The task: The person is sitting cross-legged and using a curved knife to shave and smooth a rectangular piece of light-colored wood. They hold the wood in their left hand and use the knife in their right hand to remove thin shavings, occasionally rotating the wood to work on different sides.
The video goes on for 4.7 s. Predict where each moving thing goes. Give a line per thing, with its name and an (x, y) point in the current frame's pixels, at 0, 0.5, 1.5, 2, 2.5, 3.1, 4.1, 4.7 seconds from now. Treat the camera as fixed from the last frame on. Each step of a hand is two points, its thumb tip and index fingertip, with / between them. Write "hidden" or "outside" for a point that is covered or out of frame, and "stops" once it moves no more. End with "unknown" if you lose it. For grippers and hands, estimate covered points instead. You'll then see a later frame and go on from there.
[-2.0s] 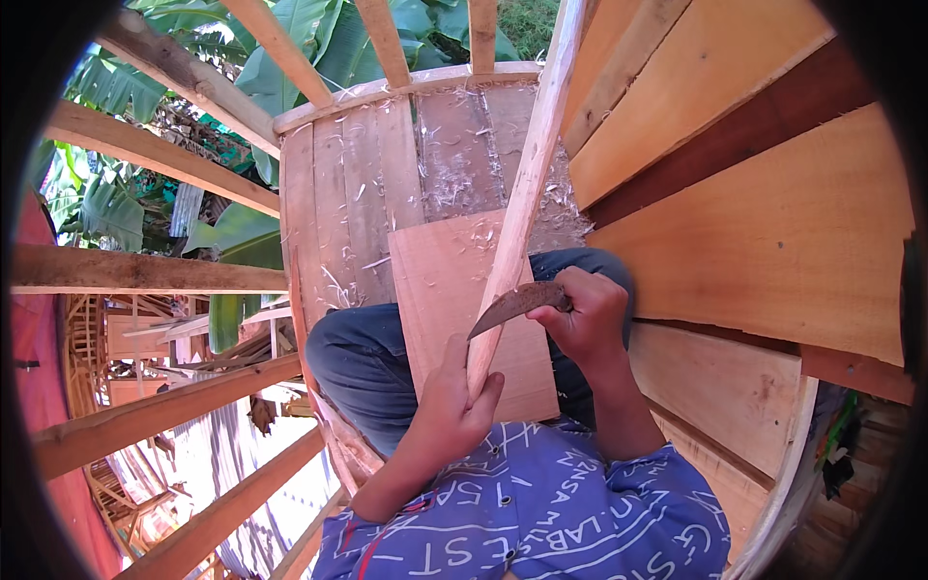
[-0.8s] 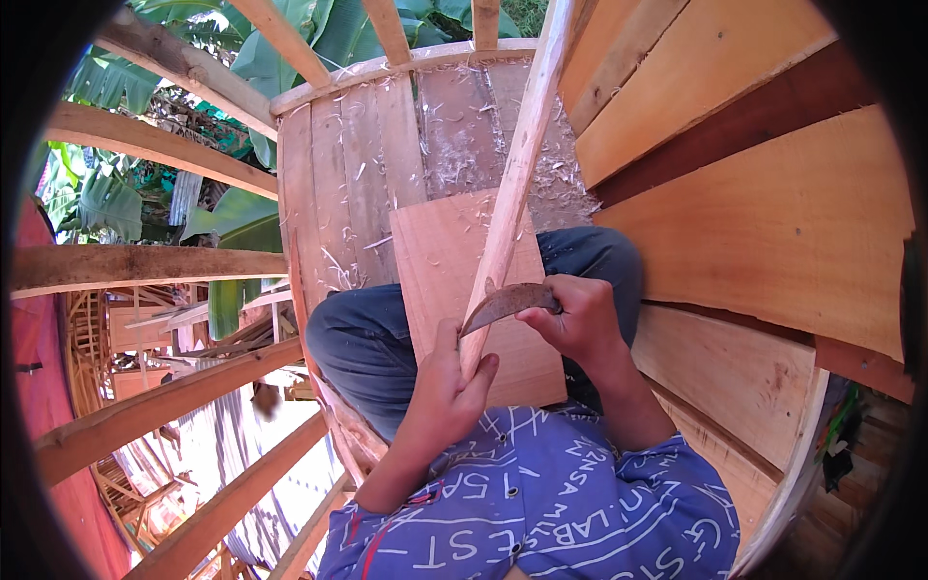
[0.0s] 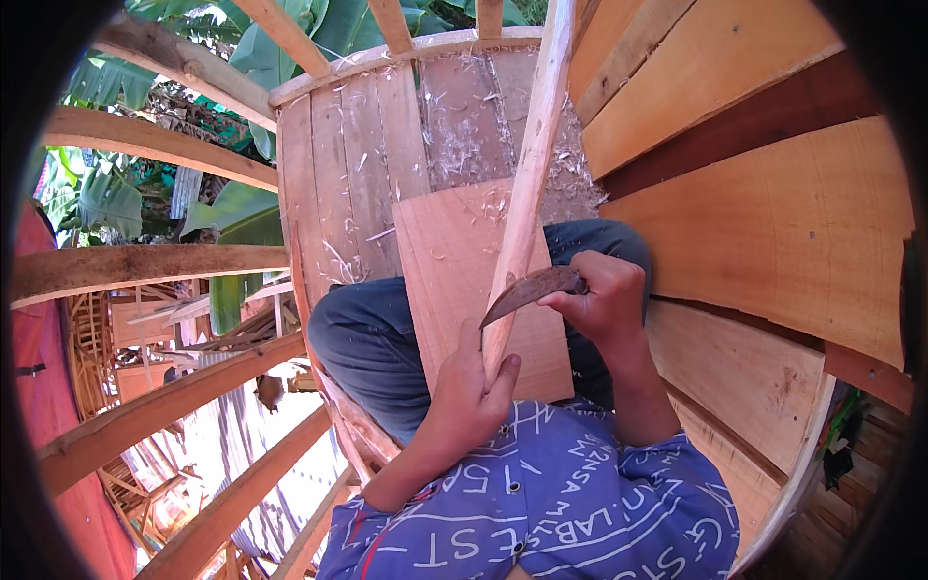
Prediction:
light-colored wooden slat: (528, 188) (499, 194) (345, 269) (451, 286) (457, 263) (478, 271) (487, 284) (471, 291)
curved knife: (542, 283) (597, 238) (606, 262) (654, 231) (630, 241) (529, 283) (546, 280) (524, 299)
left hand: (514, 356)/(491, 331) (507, 366)/(496, 343) (541, 336)/(521, 289) (432, 335)/(426, 261) (465, 329)/(430, 295) (489, 352)/(450, 320) (498, 377)/(454, 355) (481, 383)/(441, 366)
right hand: (528, 301)/(586, 287) (586, 249)/(599, 255) (564, 304)/(555, 307) (626, 265)/(616, 275) (632, 244)/(597, 280) (525, 303)/(561, 301) (544, 293)/(589, 289) (519, 319)/(556, 311)

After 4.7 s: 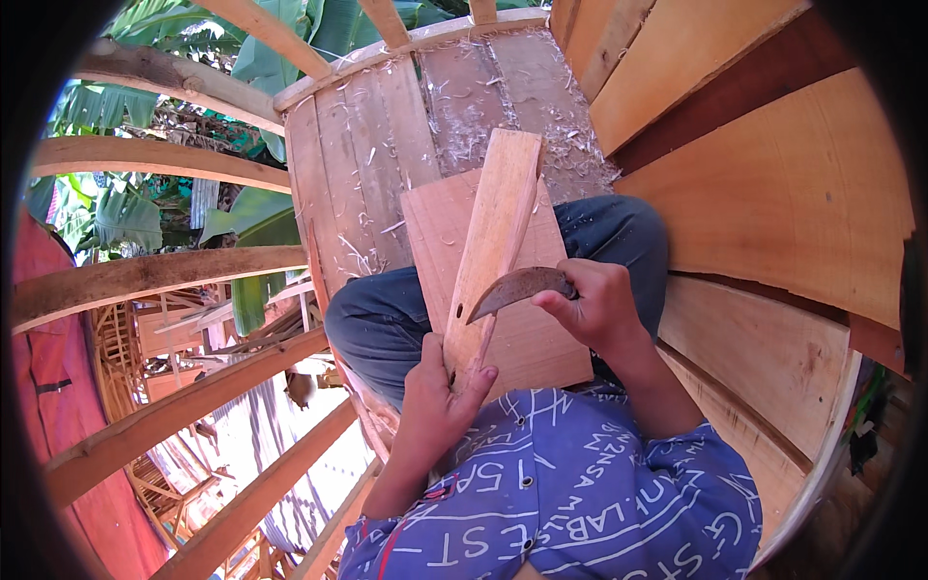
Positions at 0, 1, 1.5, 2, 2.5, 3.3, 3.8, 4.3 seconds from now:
light-colored wooden slat: (480, 275) (476, 281) (488, 283) (454, 292) (476, 288) (484, 294) (463, 277) (474, 297)
curved knife: (534, 280) (523, 279) (539, 264) (564, 225) (539, 245) (550, 199) (516, 274) (599, 191)
left hand: (494, 368)/(455, 353) (481, 379)/(462, 364) (500, 390)/(469, 371) (469, 385)/(450, 377) (497, 375)/(457, 359) (497, 379)/(459, 368) (482, 360)/(444, 348) (490, 373)/(452, 361)
right hand: (527, 300)/(568, 291) (515, 297)/(562, 287) (525, 289)/(590, 262) (553, 242)/(589, 247) (529, 255)/(577, 255) (544, 217)/(578, 232) (512, 288)/(554, 285) (586, 206)/(611, 225)

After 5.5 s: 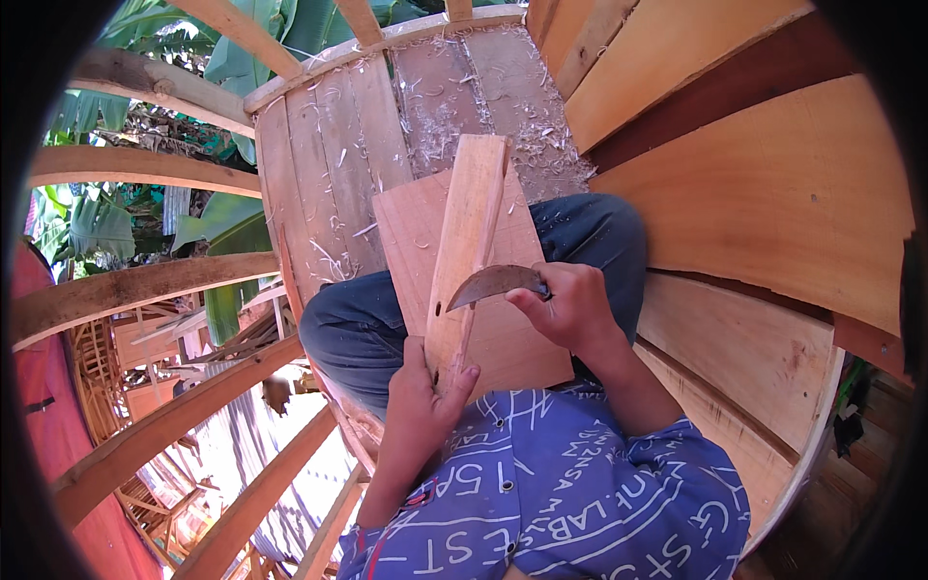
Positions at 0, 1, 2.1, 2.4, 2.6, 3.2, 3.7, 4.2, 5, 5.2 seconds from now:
light-colored wooden slat: (458, 275) (491, 281) (479, 289) (472, 293) (471, 294) (436, 275) (454, 283) (433, 273) (505, 281) (505, 273)
curved knife: (509, 277) (542, 264) (537, 231) (531, 225) (529, 224) (506, 274) (525, 247) (538, 239) (544, 270) (516, 276)
left hand: (470, 365)/(434, 351) (498, 388)/(470, 368) (490, 390)/(455, 372) (484, 392)/(449, 372) (483, 396)/(448, 375) (460, 364)/(412, 352) (472, 377)/(425, 365) (457, 364)/(410, 354) (498, 350)/(502, 360) (501, 340)/(499, 350)
right hand: (500, 296)/(540, 292) (528, 283)/(576, 273) (524, 248)/(570, 245) (520, 246)/(567, 245) (530, 227)/(567, 237) (500, 288)/(530, 288) (524, 256)/(568, 252) (523, 259)/(532, 263) (526, 277)/(520, 278) (507, 295)/(535, 289)

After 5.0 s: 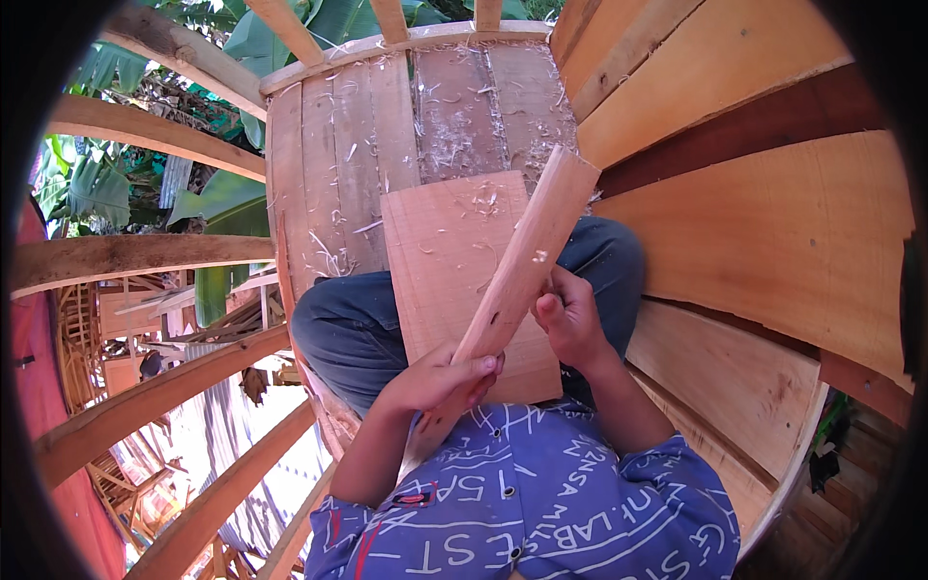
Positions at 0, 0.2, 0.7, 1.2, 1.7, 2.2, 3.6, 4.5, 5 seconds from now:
light-colored wooden slat: (508, 294) (507, 286) (504, 294) (493, 272) (483, 267) (504, 281) (468, 297) (459, 292) (439, 293)
curved knife: (548, 287) (519, 290) (558, 258) (528, 287) (510, 309) (550, 263) (583, 239) (516, 280) (509, 259)
left hand: (494, 361)/(496, 371) (497, 352)/(493, 361) (503, 359)/(492, 351) (499, 352)/(477, 338) (486, 340)/(463, 329) (504, 364)/(480, 342) (473, 375)/(422, 346) (469, 378)/(420, 347) (457, 382)/(405, 354)
right hand: (532, 292)/(522, 293) (509, 308)/(535, 305) (545, 277)/(571, 284) (531, 289)/(565, 294) (511, 318)/(551, 316) (554, 273)/(592, 278) (559, 258)/(575, 282) (506, 293)/(561, 288) (498, 275)/(549, 269)

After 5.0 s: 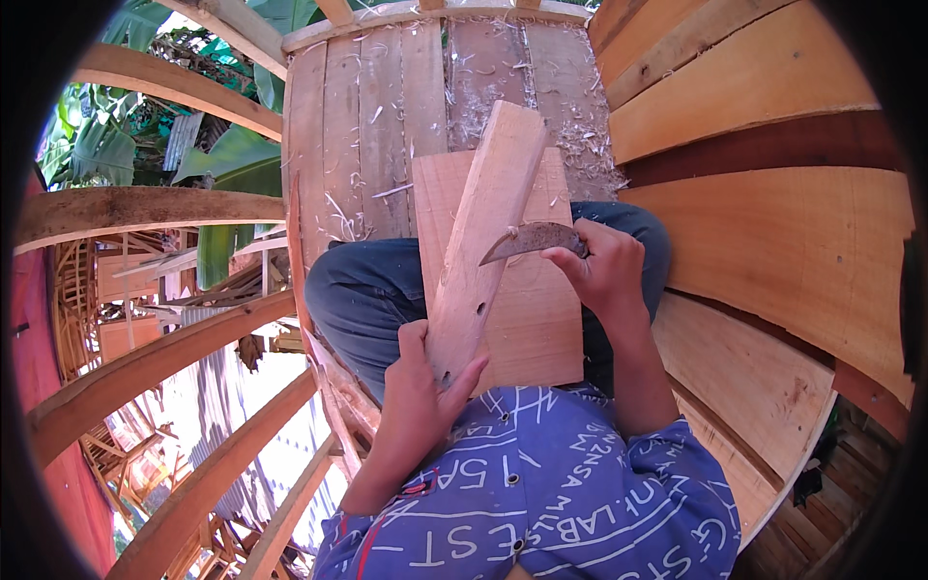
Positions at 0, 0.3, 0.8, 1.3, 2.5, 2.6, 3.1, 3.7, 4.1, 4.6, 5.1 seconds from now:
light-colored wooden slat: (473, 265) (423, 283) (508, 302) (453, 268) (526, 235) (533, 234) (563, 224) (544, 219) (547, 218) (513, 225) (525, 234)
curved knife: (545, 236) (634, 165) (619, 151) (516, 239) (568, 227) (569, 222) (601, 223) (585, 205) (586, 205) (567, 234) (553, 241)
left hand: (484, 360)/(430, 327) (442, 367)/(399, 346) (496, 394)/(451, 361) (464, 362)/(413, 334) (518, 316)/(512, 276) (522, 316)/(519, 278) (537, 330)/(513, 307) (523, 333)/(495, 314) (524, 331)/(496, 312) (492, 329)/(495, 273) (507, 333)/(506, 282)
right hand: (535, 252)/(583, 251) (631, 179)/(638, 212) (607, 174)/(611, 208) (513, 252)/(546, 256) (561, 239)/(559, 241) (564, 239)/(571, 241) (589, 237)/(633, 242) (567, 222)/(619, 219) (566, 222)/(620, 217) (603, 295)/(594, 286) (572, 305)/(566, 297)

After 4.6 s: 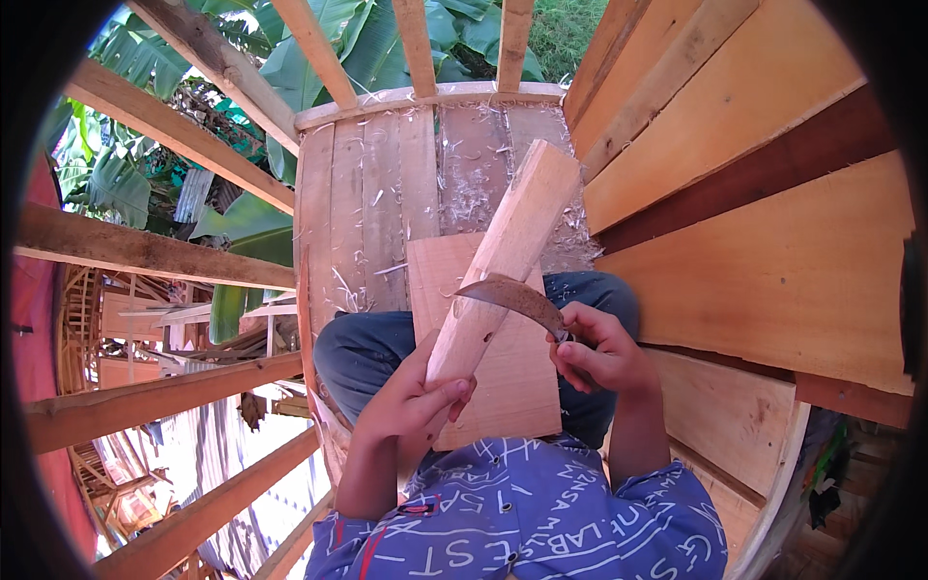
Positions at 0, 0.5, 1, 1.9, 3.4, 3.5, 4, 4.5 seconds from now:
light-colored wooden slat: (484, 297) (496, 304) (500, 316) (493, 338) (465, 317) (472, 316) (488, 309) (490, 315)
curved knife: (528, 302) (519, 309) (528, 309) (564, 280) (603, 229) (523, 304) (525, 286) (508, 307)
left hand: (469, 382)/(472, 337) (483, 386)/(482, 345) (482, 395)/(480, 361) (487, 393)/(489, 362) (461, 391)/(466, 350) (465, 387)/(469, 348) (479, 386)/(480, 350) (479, 389)/(478, 356)
right hand: (559, 350)/(553, 343) (536, 361)/(532, 355) (546, 359)/(542, 357) (580, 317)/(574, 321) (596, 282)/(591, 278) (548, 346)/(544, 337) (536, 336)/(530, 328) (521, 352)/(517, 348)

